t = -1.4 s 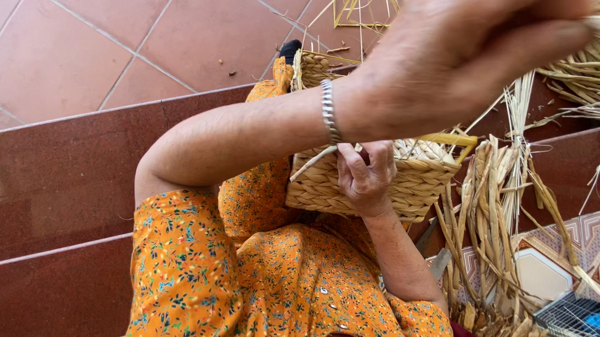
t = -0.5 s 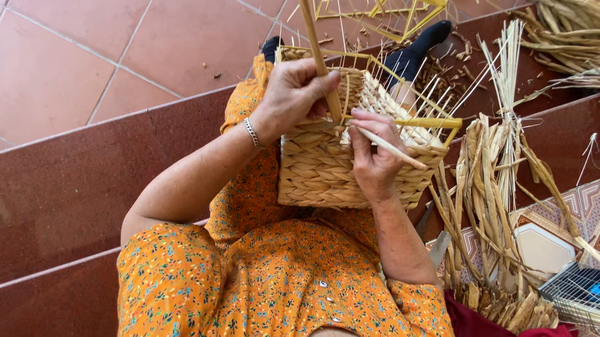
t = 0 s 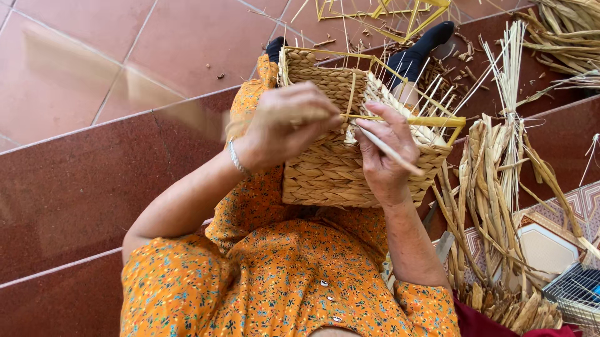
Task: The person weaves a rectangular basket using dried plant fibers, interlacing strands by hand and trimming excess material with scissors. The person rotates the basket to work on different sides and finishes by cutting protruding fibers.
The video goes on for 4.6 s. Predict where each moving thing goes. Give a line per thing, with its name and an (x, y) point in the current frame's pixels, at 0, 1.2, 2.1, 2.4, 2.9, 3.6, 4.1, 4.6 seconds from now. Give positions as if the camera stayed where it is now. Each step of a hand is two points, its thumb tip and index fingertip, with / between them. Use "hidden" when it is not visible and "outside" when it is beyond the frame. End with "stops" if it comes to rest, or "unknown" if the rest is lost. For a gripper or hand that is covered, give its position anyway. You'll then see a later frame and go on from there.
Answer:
rectangular woven basket: (358, 139) (354, 133) (348, 122) (348, 116) (353, 112) (347, 110) (350, 118) (352, 116)
long dried fiber strand: (225, 122) (308, 222) (216, 121) (232, 64) (258, 94) (314, 181) (313, 185) (317, 184)
left hand: (333, 122)/(331, 117) (308, 128)/(291, 129) (239, 116)/(227, 92) (215, 51)/(117, 15) (248, 63)/(238, 38) (305, 171)/(314, 143) (306, 116)/(314, 114) (314, 132)/(328, 131)
right hand: (355, 128)/(358, 122) (327, 116)/(337, 119) (327, 130)/(325, 115) (318, 134)/(323, 126) (316, 145)/(317, 127) (312, 150)/(317, 126) (310, 156)/(318, 131) (309, 155)/(317, 130)

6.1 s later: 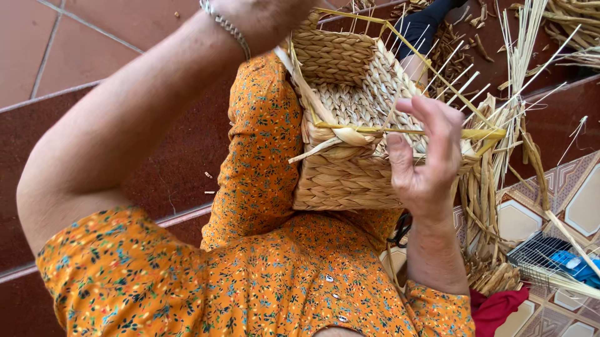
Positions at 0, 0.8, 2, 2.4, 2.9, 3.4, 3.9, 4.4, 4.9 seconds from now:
rectangular woven basket: (380, 117) (384, 107) (382, 127) (383, 122) (381, 120) (394, 116) (403, 118) (395, 118) (392, 117)
long dried fiber strand: hidden (313, 105) (362, 124) (362, 130) (365, 142) (371, 132) (367, 144) (357, 132) (307, 95)
right hand: (384, 135)/(408, 100) (362, 139)/(395, 89) (444, 79)/(448, 110) (452, 69)/(460, 97) (457, 65)/(466, 98) (469, 53)/(476, 86) (458, 55)/(473, 91) (460, 57)/(468, 93) (435, 61)/(445, 95)

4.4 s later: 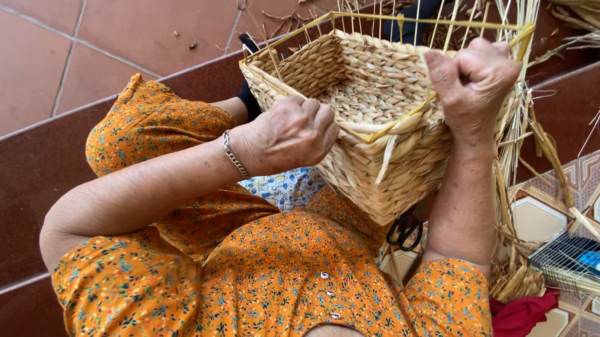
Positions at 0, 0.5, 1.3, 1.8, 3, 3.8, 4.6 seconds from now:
rectangular woven basket: (380, 114) (375, 113) (369, 107) (372, 106) (362, 107) (372, 92) (405, 84)
long dried fiber strand: (342, 129) (288, 97) (279, 126) (267, 116) (195, 160) (192, 131) hidden
left hand: (321, 132)/(313, 124) (310, 141)/(305, 133) (299, 156)/(272, 159) (258, 167)/(248, 163) (319, 144)/(309, 138) (343, 130)/(349, 104) (380, 92)/(372, 83)
right hand: (436, 51)/(452, 85) (412, 57)/(428, 89) (394, 47)/(395, 80) (387, 51)/(392, 82) (383, 68)/(394, 71) (370, 109)/(377, 99) (396, 116)/(410, 108)

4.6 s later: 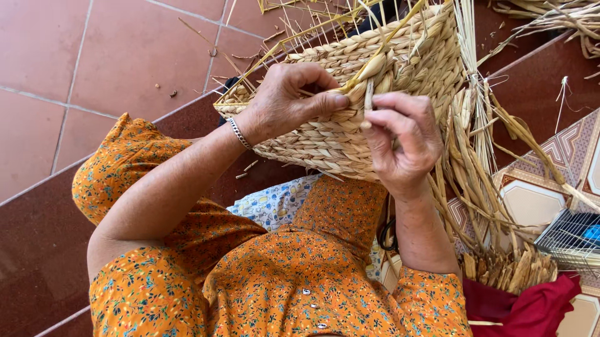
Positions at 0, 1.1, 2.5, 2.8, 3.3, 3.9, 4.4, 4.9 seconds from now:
rectangular woven basket: (361, 94) (327, 91) (325, 94) (335, 92) (346, 97) (357, 100) (363, 109) (354, 98)
black-handled scissors: (387, 227) (387, 227) (387, 227) (387, 227) (387, 227) (387, 227) (381, 200) (398, 224)
left hand: (341, 104)/(336, 96) (351, 106)/(357, 102) (342, 127)/(332, 113) (340, 117)/(339, 106) (344, 120)/(346, 105) (337, 98)/(332, 81) (343, 101)/(344, 82) (364, 114)/(370, 86)
right hand: (356, 124)/(367, 115) (372, 106)/(360, 100) (372, 115)/(377, 108) (357, 119)/(364, 112) (367, 112)/(379, 114) (382, 159)/(389, 158) (370, 215)/(387, 209) (382, 243)/(398, 214)

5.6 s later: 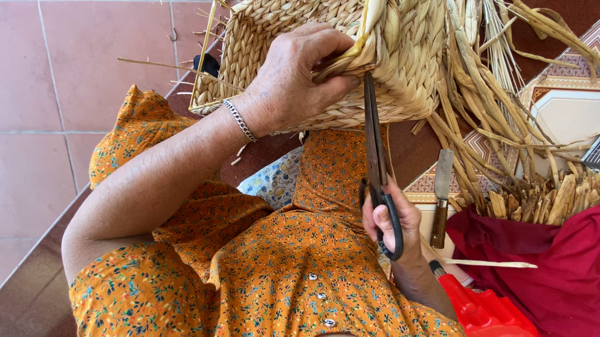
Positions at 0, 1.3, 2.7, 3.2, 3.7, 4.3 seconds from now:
rectangular woven basket: (333, 61) hidden (222, 114) (225, 123) (216, 122) (216, 119)
black-handled scissors: (377, 173) (388, 162) (323, 55) (312, 121) (238, 158) (227, 159)
right hand: (380, 211)/(376, 175) (396, 201)/(381, 162) (319, 78)/(334, 44) (305, 144)/(308, 103) (261, 174)/(233, 143) (248, 173)/(218, 142)

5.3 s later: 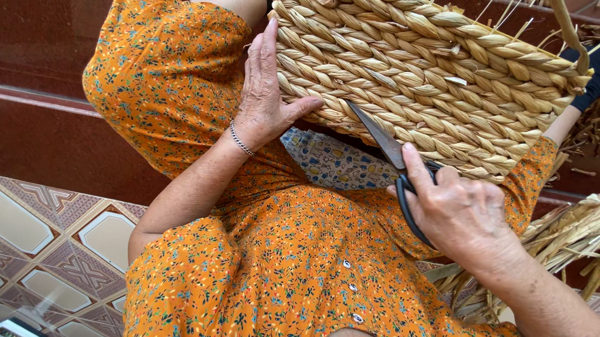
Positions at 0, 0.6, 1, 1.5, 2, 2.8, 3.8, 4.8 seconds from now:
rectangular woven basket: (422, 82) (421, 84) (418, 85) (417, 86) (420, 82) (426, 81) (408, 80) (408, 78)
black-handled scissors: (396, 155) (433, 172) (412, 164) (418, 171) (460, 153) (431, 131) (475, 147) (499, 182)
left hand: (320, 103)/(270, 24) (337, 130)/(340, 110) (345, 128)/(343, 123) (329, 144)/(326, 142) (389, 75)/(388, 76) (385, 16)/(391, 19) (453, 24)/(442, 13) (473, 22)/(473, 11)
right hand: (397, 191)/(407, 148) (421, 199)/(453, 161) (415, 186)/(428, 157) (415, 189)/(439, 161) (439, 180)/(483, 151) (425, 161)/(455, 125) (457, 179)/(489, 145) (466, 209)/(524, 182)

